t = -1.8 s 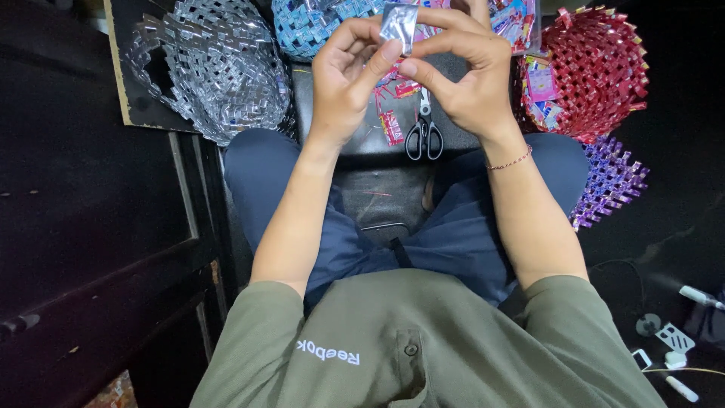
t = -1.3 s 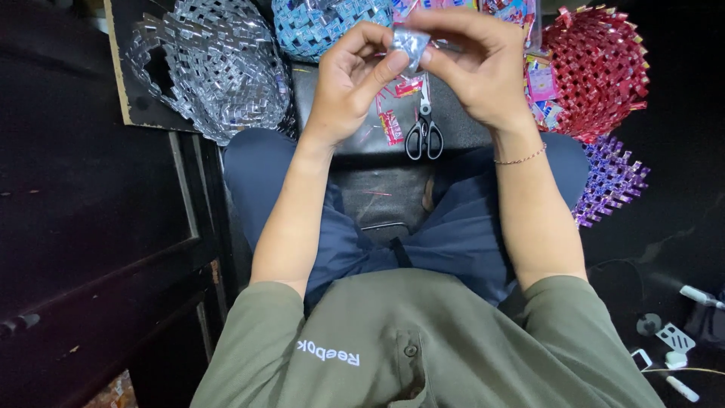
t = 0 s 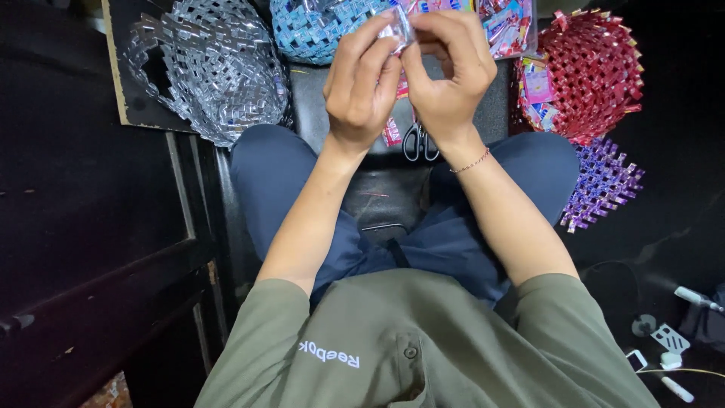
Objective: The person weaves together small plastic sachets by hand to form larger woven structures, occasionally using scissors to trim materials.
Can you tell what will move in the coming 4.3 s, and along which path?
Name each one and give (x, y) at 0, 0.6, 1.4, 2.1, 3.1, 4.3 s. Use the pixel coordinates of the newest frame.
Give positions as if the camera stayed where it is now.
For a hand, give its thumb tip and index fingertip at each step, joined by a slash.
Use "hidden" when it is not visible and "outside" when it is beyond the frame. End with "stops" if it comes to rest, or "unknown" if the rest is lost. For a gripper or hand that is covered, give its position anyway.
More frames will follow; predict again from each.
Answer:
silver foil sachet: (398, 29) (412, 28) (405, 15) (402, 19) (397, 15) (403, 23)
left hand: (392, 44)/(395, 36) (391, 38)/(393, 31) (402, 40)/(396, 18) (392, 29)/(363, 24) (388, 32)/(391, 32) (402, 48)/(381, 14)
right hand: (416, 31)/(412, 21) (414, 38)/(428, 23) (421, 26)/(428, 12) (415, 24)/(433, 7) (421, 29)/outside (413, 47)/(423, 7)

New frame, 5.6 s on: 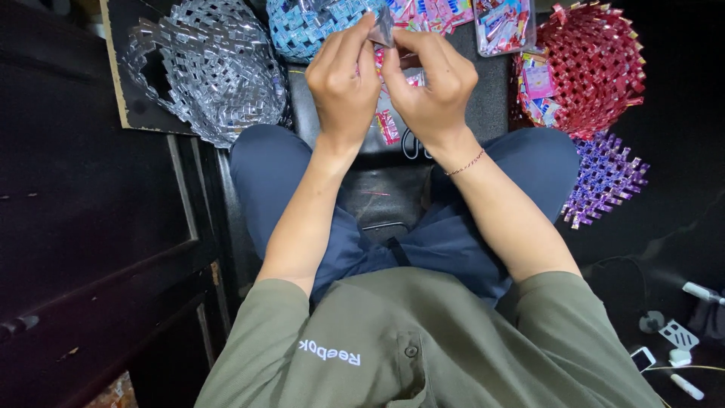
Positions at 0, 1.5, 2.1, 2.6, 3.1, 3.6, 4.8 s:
silver foil sachet: (383, 28) (389, 26) (385, 25) (400, 23) (384, 33) (389, 30) (388, 36)
left hand: (359, 34)/(370, 19) (373, 36)/(377, 35) (363, 38)/(365, 40) (384, 41)/(390, 18) (359, 39)/(367, 47) (376, 43)/(376, 23) (386, 49)/(369, 19)
right hand: (396, 43)/(393, 37) (408, 37)/(401, 32) (405, 39)/(402, 27) (417, 32)/(415, 26) (394, 50)/(398, 48) (411, 40)/(400, 21) (397, 33)/(422, 11)

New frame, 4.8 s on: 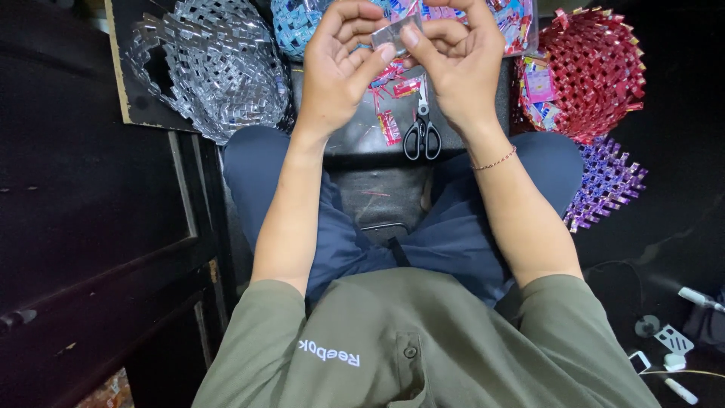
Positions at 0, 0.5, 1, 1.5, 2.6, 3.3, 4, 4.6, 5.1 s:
silver foil sachet: (395, 35) (393, 30) (400, 19) (389, 20) (400, 13) (393, 24) (383, 55) (412, 40) (413, 55)
left hand: (393, 48)/(377, 18) (385, 38)/(382, 31) (388, 43)/(367, 12) (383, 33)/(379, 23) (385, 41)/outside (389, 42)/(383, 5) (378, 40)/(378, 38) (393, 44)/(402, 18) (392, 52)/(410, 31)
right hand: (404, 32)/(430, 11) (408, 27)/(431, 6) (412, 23)/(437, 12) (410, 28)/(433, 6) (420, 20)/(422, 22) (407, 37)/(412, 36) (389, 71)/(403, 47) (426, 34)/(425, 41) (410, 51)/(413, 40)

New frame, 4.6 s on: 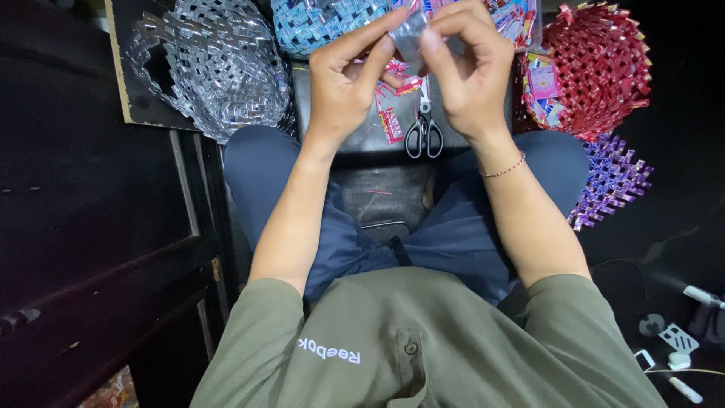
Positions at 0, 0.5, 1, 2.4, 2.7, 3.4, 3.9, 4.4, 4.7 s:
silver foil sachet: (411, 39) (413, 53) (415, 61) (415, 50) (413, 52) (410, 62) (410, 58) stops
left hand: (393, 42)/(402, 15) (392, 51)/(410, 29) (395, 62)/(413, 40) (398, 52)/(406, 30) (391, 49)/(401, 31) (394, 68)/(396, 51) (396, 62)/(400, 42) (398, 58)/(400, 39) (395, 52)/(397, 42)
right hand: (426, 32)/(425, 39) (410, 49)/(413, 38) (408, 63)/(411, 51) (419, 48)/(410, 39) (414, 47)/(406, 39) (416, 61)/(405, 57) (409, 57)/(404, 54) (420, 49)/(408, 50) (417, 47)/(408, 48)

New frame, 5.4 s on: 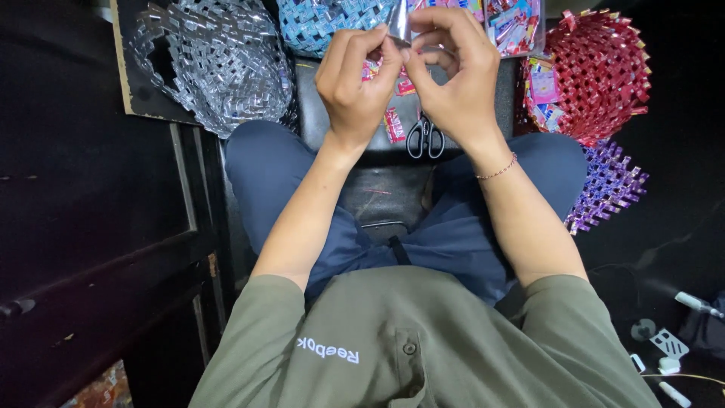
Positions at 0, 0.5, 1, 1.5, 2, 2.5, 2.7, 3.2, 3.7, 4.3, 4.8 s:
silver foil sachet: (399, 23) (398, 16) (408, 17) (420, 17) (408, 17) (413, 22) (418, 22) (418, 10) stops
left hand: (385, 35)/(384, 35) (391, 34)/(390, 33) (394, 36)/(393, 23) (406, 36)/(409, 14) (392, 33)/(406, 19) (403, 33)/(411, 24) (405, 35)/(415, 22) (407, 28)/(413, 15) (398, 29)/(389, 6) (389, 23)/outside (399, 27)/(388, 7)
right hand: (408, 48)/(412, 20) (403, 31)/(412, 21) (430, 29)/(432, 16) (435, 27)/(436, 6) (424, 29)/(427, 18) (427, 35)/(434, 17) (437, 40)/(435, 22) (430, 26)/(439, 18) (429, 21)/(451, 5) (432, 20)/(433, 10) (426, 19)/(436, 12)

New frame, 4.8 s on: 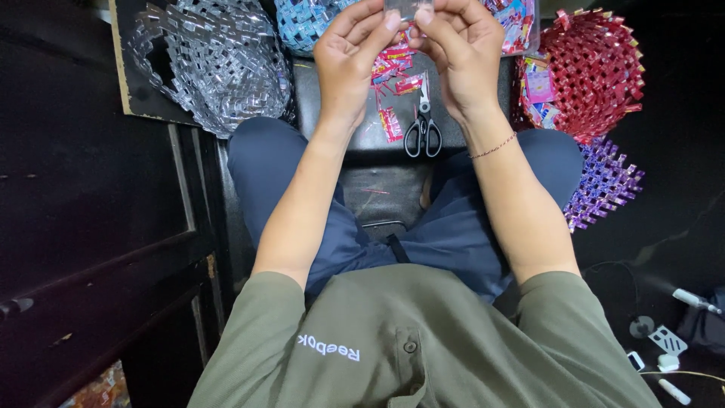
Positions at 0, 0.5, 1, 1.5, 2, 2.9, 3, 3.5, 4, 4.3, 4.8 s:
silver foil sachet: (408, 9) (408, 9) (407, 11) (412, 17) (415, 19) (421, 22) (419, 19) (422, 26) (409, 16) stops
left hand: (394, 24)/(383, 5) (387, 22)/outside (397, 33)/(382, 3) (410, 38)/(395, 13) (417, 45)/(401, 14) (423, 46)/(408, 20) (422, 46)/(406, 17) (426, 49)/(409, 24) (411, 39)/(395, 0) (414, 40)/(395, 9) (390, 34)/(392, 1)
right hand: (420, 16)/(430, 10) (419, 22)/(425, 4) (419, 26)/(428, 7) (425, 23)/(422, 16) (425, 21)/(423, 1) (422, 36)/(414, 13) (426, 26)/(416, 9) (432, 23)/(436, 26) (422, 22)/(426, 15) (436, 18)/(433, 15) (428, 27)/(429, 15)

